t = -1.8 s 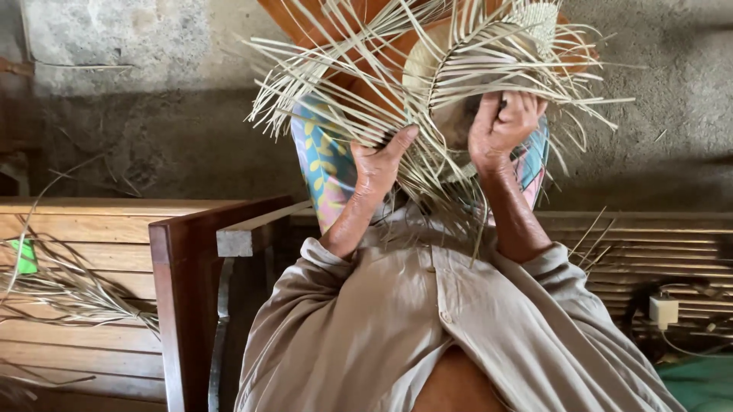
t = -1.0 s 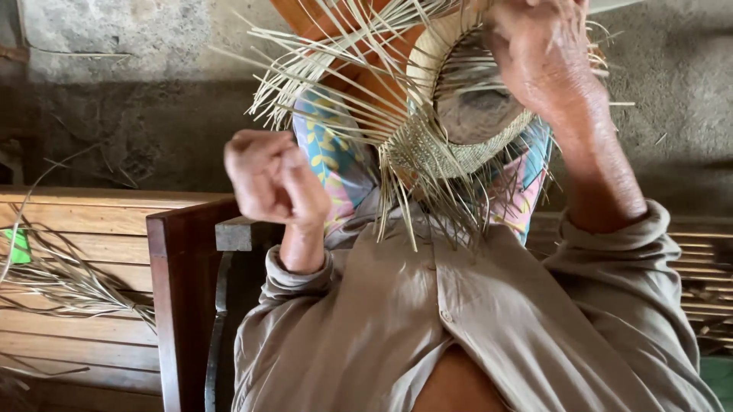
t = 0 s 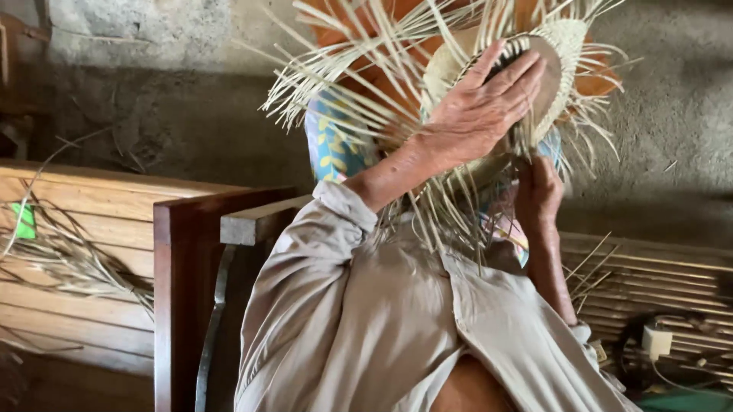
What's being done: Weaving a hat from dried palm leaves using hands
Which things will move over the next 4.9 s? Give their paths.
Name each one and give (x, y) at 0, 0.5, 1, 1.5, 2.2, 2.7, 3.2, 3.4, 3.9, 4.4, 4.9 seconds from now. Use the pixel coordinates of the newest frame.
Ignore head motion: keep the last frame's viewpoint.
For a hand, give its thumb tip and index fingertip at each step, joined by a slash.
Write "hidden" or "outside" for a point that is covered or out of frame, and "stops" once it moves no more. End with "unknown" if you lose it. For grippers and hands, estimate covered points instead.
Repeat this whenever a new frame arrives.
bundle of dried palm strips: (344, 55) (344, 55) (348, 57) (347, 54) (327, 57) stops
single dried palm strip: hidden hidden hidden hidden (425, 187) (466, 143) (415, 168) (457, 155) (419, 162) (385, 168) (442, 128)
left hand: (504, 111)/(543, 82) (450, 160)/(458, 158) (373, 69)/(369, 62) (348, 59)/(358, 57) (412, 192)/(408, 186) (364, 180)/(358, 187) (394, 175)/(388, 179) (369, 175)/(366, 182) (379, 174)/(375, 179) (371, 172)/(374, 177) (351, 182)/(350, 190)
right hand: (524, 159)/(525, 151) (562, 214)/(556, 213) (506, 217)/(496, 207) (489, 196)/(484, 192) (452, 157)/(444, 164) (517, 110)/(508, 147) (431, 163)/(430, 166) (497, 129)/(492, 139) (441, 150)/(427, 144) (394, 160)/(396, 156) (515, 81)/(512, 98)

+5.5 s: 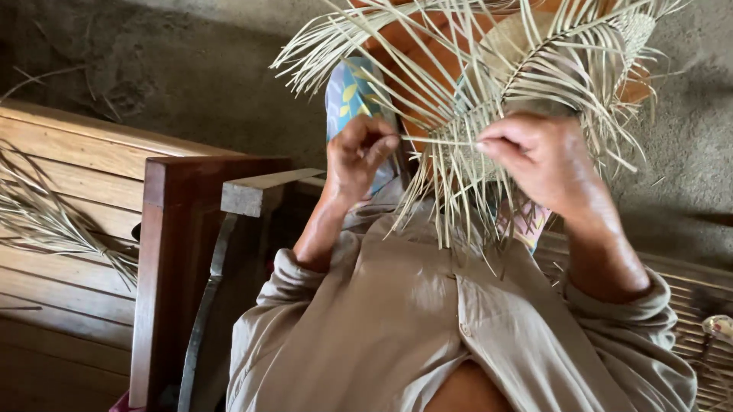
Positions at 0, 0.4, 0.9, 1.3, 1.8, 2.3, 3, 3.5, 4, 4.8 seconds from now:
partly woven palm hat on a wooden form: (541, 86) (538, 84) (537, 90) (540, 83) (534, 100) (541, 87) stops
single dried palm strip: (458, 143) (531, 143) (531, 155) hidden hidden hidden hidden hidden hidden hidden
left hand: (397, 138)/(393, 129) (433, 140)/(423, 129) (417, 126)/(411, 129) (425, 125)/(427, 131) (423, 129)/(422, 128) (422, 131)/(421, 136) (424, 137)/(426, 133) (435, 138)/(430, 138) (435, 134)/(429, 142) (436, 131)/(426, 142)
right hand: (485, 143)/(481, 144) (437, 141)/(441, 136) (439, 135)/(446, 138) (445, 119)/(456, 119) (574, 54)/(580, 67) (455, 140)/(450, 121) (418, 130)/(431, 138) (430, 131)/(432, 128) (437, 146)/(441, 138) (441, 129)/(446, 129)

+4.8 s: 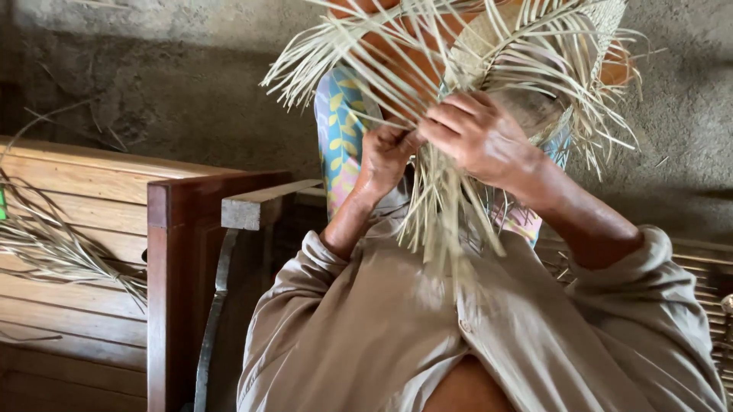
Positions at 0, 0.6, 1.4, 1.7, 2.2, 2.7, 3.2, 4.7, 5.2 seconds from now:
left hand: (421, 132)/(411, 143) (417, 130)/(419, 133) (430, 126)/(428, 129) (430, 121)/(430, 128) (437, 118)/(432, 125) (443, 109)/(439, 88) (442, 110)/(443, 102) (429, 117)/(430, 116) (453, 103)/(448, 112)
right hand: (423, 129)/(428, 129) (431, 128)/(438, 130) (438, 123)/(442, 124) (428, 98)/(438, 109) (444, 123)/(443, 119) (432, 84)/(451, 106) (442, 112)/(449, 113) (457, 103)/(453, 103) (463, 99)/(459, 101)

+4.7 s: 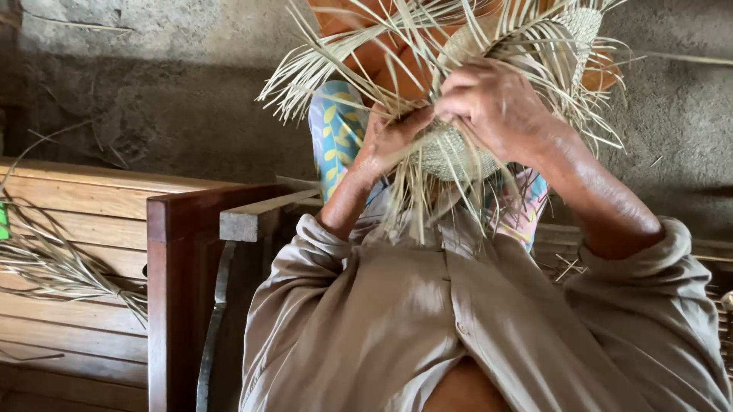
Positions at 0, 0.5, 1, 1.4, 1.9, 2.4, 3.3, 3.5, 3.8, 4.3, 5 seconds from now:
left hand: (417, 127)/(419, 126) (438, 113)/(433, 122) (441, 104)/(437, 115) (444, 108)/(437, 112) (445, 103)/(443, 114) (451, 101)/(449, 107) (455, 94)/(450, 106) (456, 92)/(455, 88) (459, 86)/(460, 93) (446, 82)/(452, 89) (456, 82)/(450, 77)
right hand: (443, 113)/(439, 113) (447, 109)/(444, 111) (440, 101)/(458, 108) (439, 75)/(453, 95) (453, 110)/(458, 107) (444, 72)/(458, 83) (462, 87)/(462, 92) (459, 79)/(470, 79) (469, 95)/(484, 93) (462, 142)/(467, 139) (467, 116)/(469, 121)

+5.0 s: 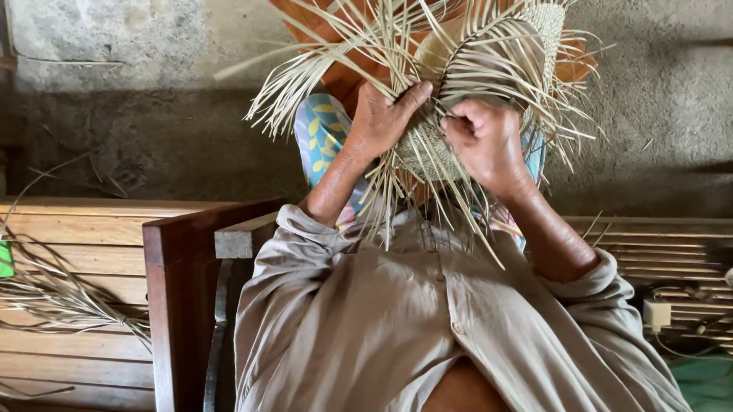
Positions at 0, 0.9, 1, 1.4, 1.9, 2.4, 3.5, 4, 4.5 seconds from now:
partly woven palm hat on a wooden form: (481, 89) (488, 92) (487, 92) (479, 89) (477, 86) (476, 84) (466, 81) stops
bundle of dried palm strips: (324, 58) (324, 58) (324, 58) (324, 58) (324, 58) (324, 58) (317, 68) (345, 23) (362, 35)
left hand: (428, 85)/(422, 81) (435, 94)/(432, 68) (436, 94)/(430, 67) (432, 94)/(430, 69) (404, 97)/(400, 91) (394, 110)/(403, 105) (341, 84)/(342, 70) (352, 36)/(351, 20) (348, 45)/(346, 29)
right hand: (444, 117)/(446, 121) (581, 248)/(573, 236) (611, 265)/(593, 260) (532, 219)/(532, 227) (579, 192)/(575, 203) (398, 180)/(380, 182) (400, 173)/(364, 167) (456, 154)/(426, 141) (474, 11)/outside

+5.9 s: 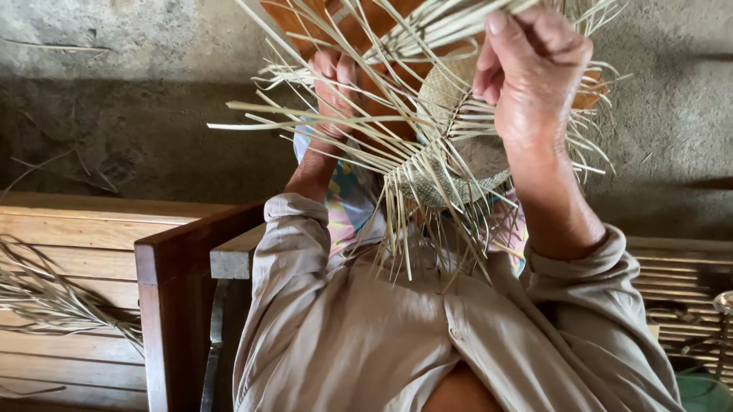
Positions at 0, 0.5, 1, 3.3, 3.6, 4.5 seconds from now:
bundle of dried palm strips: (372, 55) (356, 55) (318, 69) stops
long dried palm strip: (458, 25) (602, 45) (598, 110) (492, 186) (650, 214) (551, 253)
thin dried palm strip: hidden (613, 25) hidden (494, 163) hidden hidden
left hand: (336, 56)/(334, 77) (323, 40)/(328, 24) (269, 126)/(276, 133) (324, 195)/(329, 195) (309, 188)/(315, 188) (396, 314)/(411, 309)
right hand: (496, 16)/(492, 49) (717, 123)/(685, 125) (602, 217)/(581, 211) unknown

